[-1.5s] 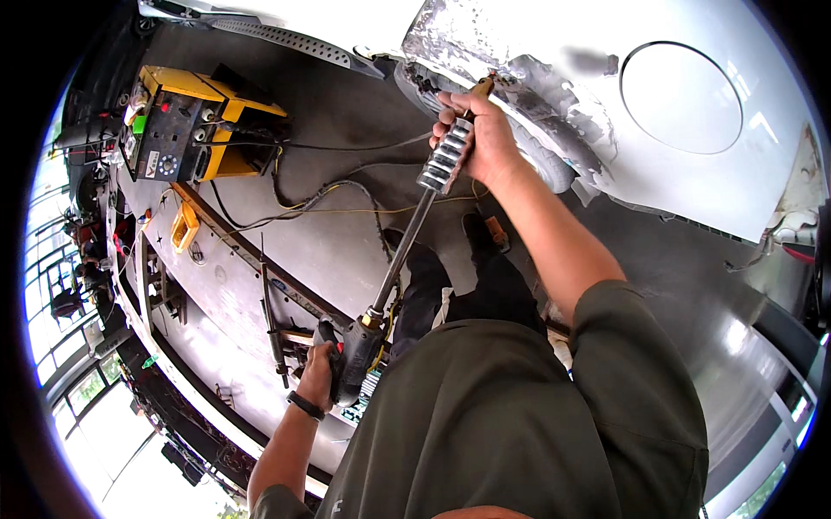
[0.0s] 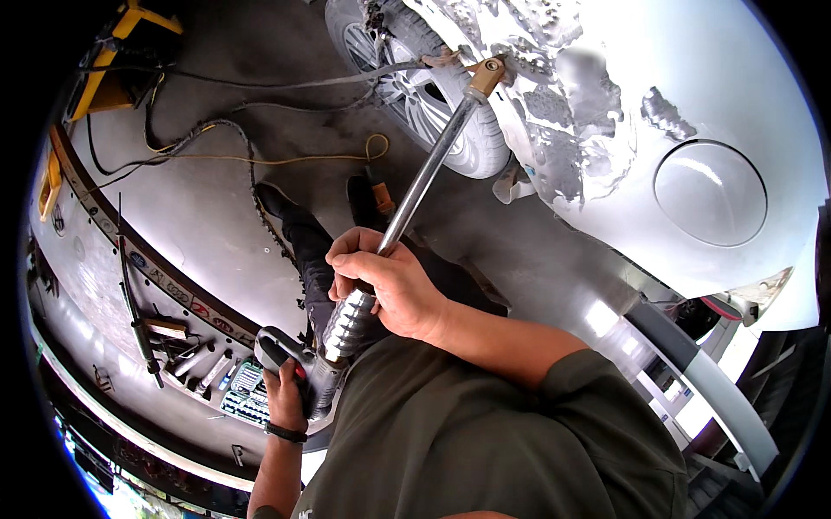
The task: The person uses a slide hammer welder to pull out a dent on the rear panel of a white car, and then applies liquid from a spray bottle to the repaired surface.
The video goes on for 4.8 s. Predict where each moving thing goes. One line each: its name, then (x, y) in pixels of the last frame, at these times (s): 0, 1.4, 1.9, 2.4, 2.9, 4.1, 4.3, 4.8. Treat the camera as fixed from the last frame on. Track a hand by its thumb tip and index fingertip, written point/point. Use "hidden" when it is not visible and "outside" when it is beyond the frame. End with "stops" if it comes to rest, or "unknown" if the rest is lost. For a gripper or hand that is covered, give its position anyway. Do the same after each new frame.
slide hammer welding gun: (379, 256) (348, 256) (326, 260) (326, 252) (331, 252) (352, 256) (353, 254) (376, 291)
left hand: (286, 360)/(288, 358) (252, 373)/(254, 370) (223, 392)/(230, 385) (253, 403)/(233, 375) (236, 383)/(230, 380) (242, 390)/(236, 380) (254, 397)/(240, 380) (247, 499)/(233, 441)
right hand: (342, 257)/(337, 258) (336, 248)/(320, 241) (352, 199)/(329, 192) (316, 262)/(301, 268) (323, 246)/(305, 252) (341, 265)/(326, 270) (344, 268)/(333, 275) (379, 289)/(352, 300)

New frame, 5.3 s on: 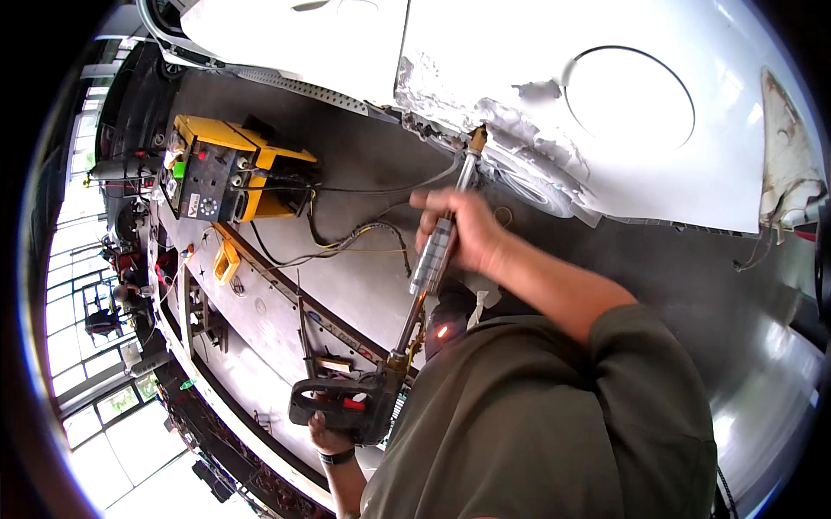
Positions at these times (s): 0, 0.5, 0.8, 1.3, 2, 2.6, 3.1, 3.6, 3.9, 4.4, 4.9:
slide hammer welding gun: (427, 279) (417, 301) (424, 286) (417, 278) (396, 289) (403, 272) (392, 269) (380, 268) (377, 275) (384, 277) (395, 269)
left hand: (317, 418)/(326, 382) (306, 432)/(313, 407) (325, 416)/(331, 393) (308, 417)/(318, 398) (279, 420)/(287, 403) (284, 411)/(288, 393) (255, 420)/(262, 395) (226, 423)/(226, 389) (227, 423)/(223, 387) (252, 433)/(248, 398) (260, 434)/(253, 401)
right hand: (431, 198)/(417, 203) (391, 294)/(385, 298) (405, 268)/(400, 273) (400, 262)/(391, 266) (383, 268)/(374, 269) (384, 251)/(378, 254) (403, 201)/(387, 195) (373, 237)/(354, 237) (431, 161)/(411, 159) (366, 258)/(356, 262) (376, 249)/(367, 251)

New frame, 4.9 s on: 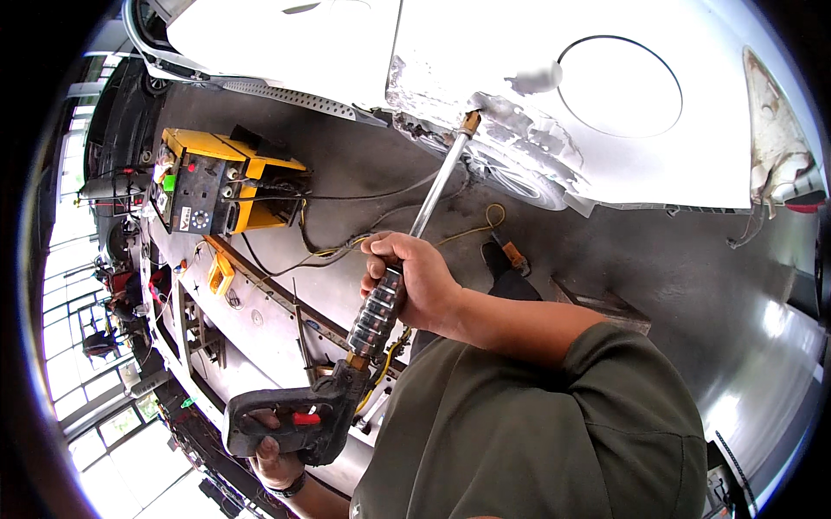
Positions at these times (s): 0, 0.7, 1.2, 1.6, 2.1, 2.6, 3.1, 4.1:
slide hammer welding gun: (397, 265) (395, 266) (389, 267) (372, 310) (398, 264) (393, 266) (388, 266) (396, 261)
left hand: (269, 443)/(259, 410) (259, 440)/(257, 406) (251, 439)/(248, 407) (248, 469)/(250, 439) (270, 437)/(267, 410) (270, 440)/(267, 413) (245, 449)/(240, 408) (268, 443)/(265, 413)
right hand: (377, 245)/(368, 248) (440, 142)/(416, 137) (414, 170)/(393, 172) (348, 291)/(336, 294) (382, 240)/(368, 248) (377, 240)/(364, 250) (442, 135)/(426, 130) (378, 236)/(368, 243)

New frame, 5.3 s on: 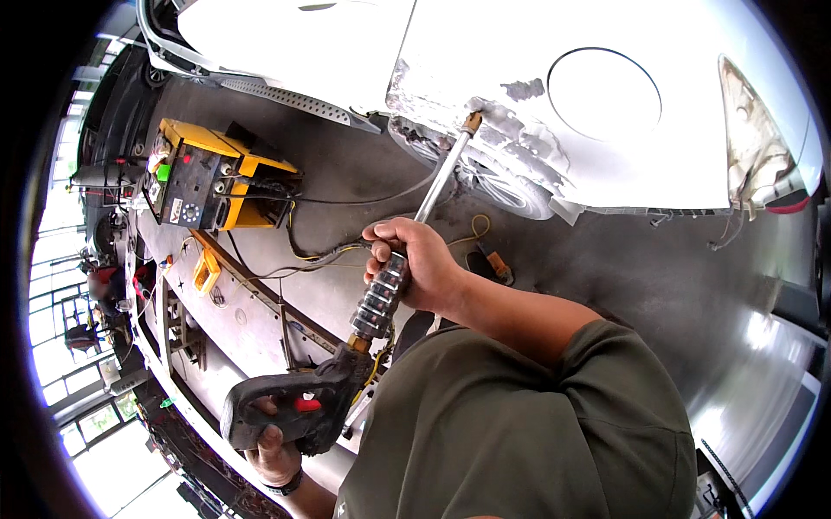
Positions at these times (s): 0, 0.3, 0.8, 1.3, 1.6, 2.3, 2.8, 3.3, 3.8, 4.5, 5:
slide hammer welding gun: (400, 254) (398, 253) (395, 254) (374, 282) (392, 252) (395, 247) (363, 293) (391, 246) stops
left hand: (268, 433)/(261, 401) (270, 433)/(258, 400) (265, 432)/(254, 387) (245, 451)/(234, 407) (258, 426)/(252, 395) (258, 441)/(244, 392) (211, 459)/(191, 406) (249, 432)/(236, 396) (248, 438)/(238, 390) (252, 435)/(242, 399) (252, 431)/(244, 389)
right hand: (380, 228)/(371, 235) (377, 229)/(366, 236) (421, 160)/(401, 159) (355, 256)/(347, 262) (374, 226)/(364, 231) (387, 202)/(367, 199) (343, 262)/(335, 269) (370, 220)/(357, 223) (424, 148)/(402, 146) (369, 220)/(360, 225) (372, 219)/(356, 220)

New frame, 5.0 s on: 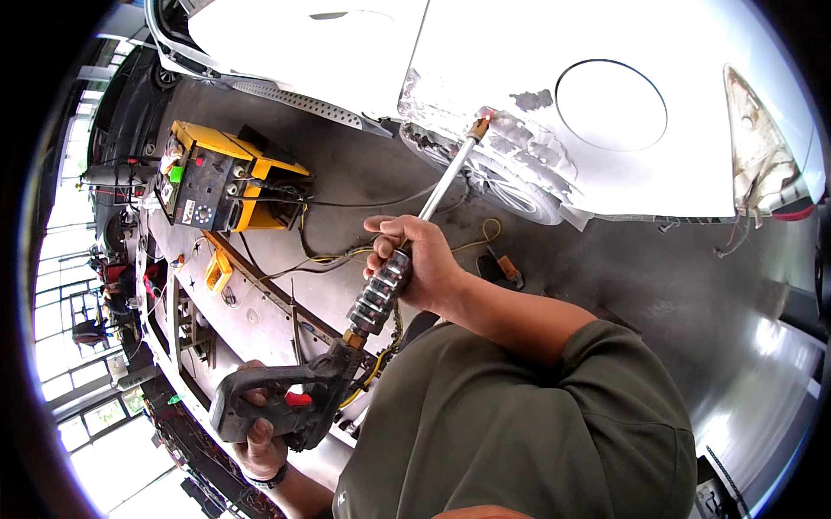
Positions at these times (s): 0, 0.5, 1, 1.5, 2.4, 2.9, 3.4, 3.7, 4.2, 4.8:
slide hammer welding gun: (404, 253) (389, 278) (405, 255) (405, 256) (387, 287) (412, 260) (410, 266) (397, 290) (418, 268) (415, 276)
left hand: (267, 428)/(259, 388) (236, 441)/(229, 388) (273, 428)/(257, 390) (270, 426)/(259, 395) (264, 448)/(256, 414) (294, 421)/(281, 386) (288, 418)/(274, 385) (258, 417)/(257, 392) (321, 358)/(312, 367) (326, 389)/(306, 388)
right hand: (386, 226)/(371, 226) (374, 245)/(363, 248) (387, 227)/(376, 231) (384, 231)/(371, 232) (369, 262)/(362, 270) (395, 234)/(386, 240) (418, 200)/(405, 202) (381, 268)/(372, 275) (415, 239)/(403, 257) (436, 187)/(421, 195)

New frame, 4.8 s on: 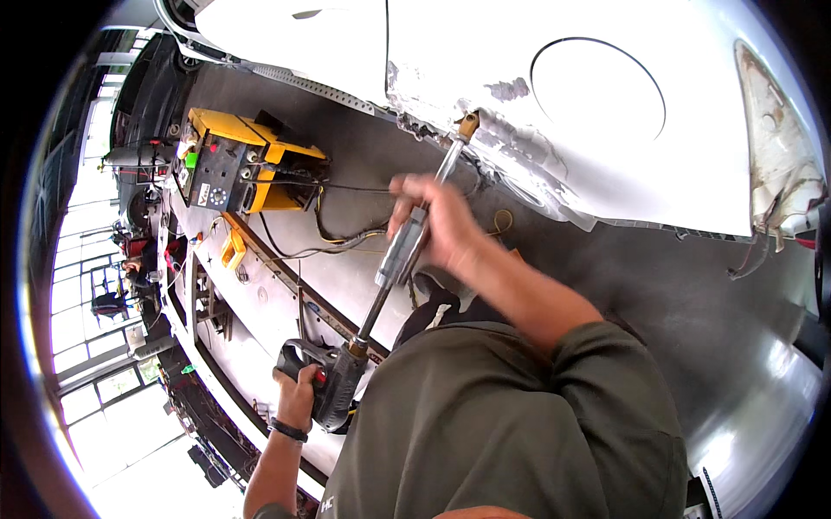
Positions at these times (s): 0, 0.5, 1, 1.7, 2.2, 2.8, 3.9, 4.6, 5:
slide hammer welding gun: (393, 270) (382, 297) (393, 277) (382, 304) (323, 294) (336, 333) (262, 246) (312, 282) (359, 249)
left hand: (307, 369)/(293, 365) (301, 388)/(276, 376) (308, 369)/(283, 366) (285, 372)/(284, 367) (335, 334)/(355, 330) (390, 359)/(398, 349) (345, 287)/(358, 296) (382, 333)/(392, 341) (395, 316)/(403, 325)
right hand: (409, 184)/(397, 191) (360, 276)/(352, 281) (374, 251)/(363, 256) (356, 290)/(350, 291) (290, 340)/(287, 307) (422, 235)/(427, 235) (504, 403)/(513, 402) (577, 377)/(588, 378) (575, 368)/(586, 362)

